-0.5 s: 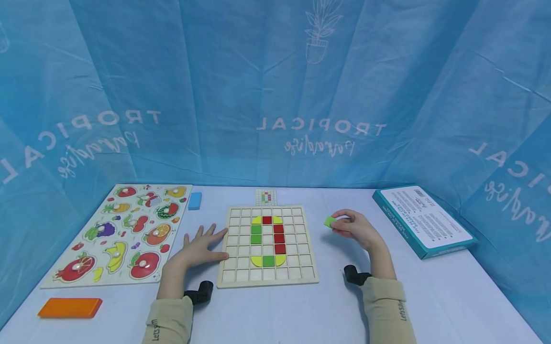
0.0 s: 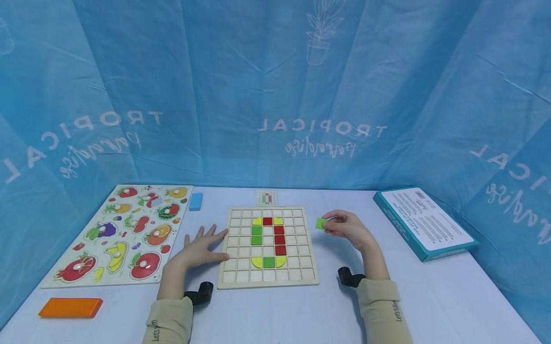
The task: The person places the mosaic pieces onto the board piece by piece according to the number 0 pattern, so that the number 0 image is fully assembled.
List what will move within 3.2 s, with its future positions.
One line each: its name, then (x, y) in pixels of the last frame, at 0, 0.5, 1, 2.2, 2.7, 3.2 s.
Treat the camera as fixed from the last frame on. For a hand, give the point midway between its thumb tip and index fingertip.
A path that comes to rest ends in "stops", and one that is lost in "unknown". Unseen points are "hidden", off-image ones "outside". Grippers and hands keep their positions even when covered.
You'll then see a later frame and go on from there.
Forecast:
green square mosaic piece: (320, 224) (301, 225) (276, 230) (255, 251) stops
right hand: (316, 221) (295, 221) (271, 227) (253, 247) (254, 248) (269, 235)

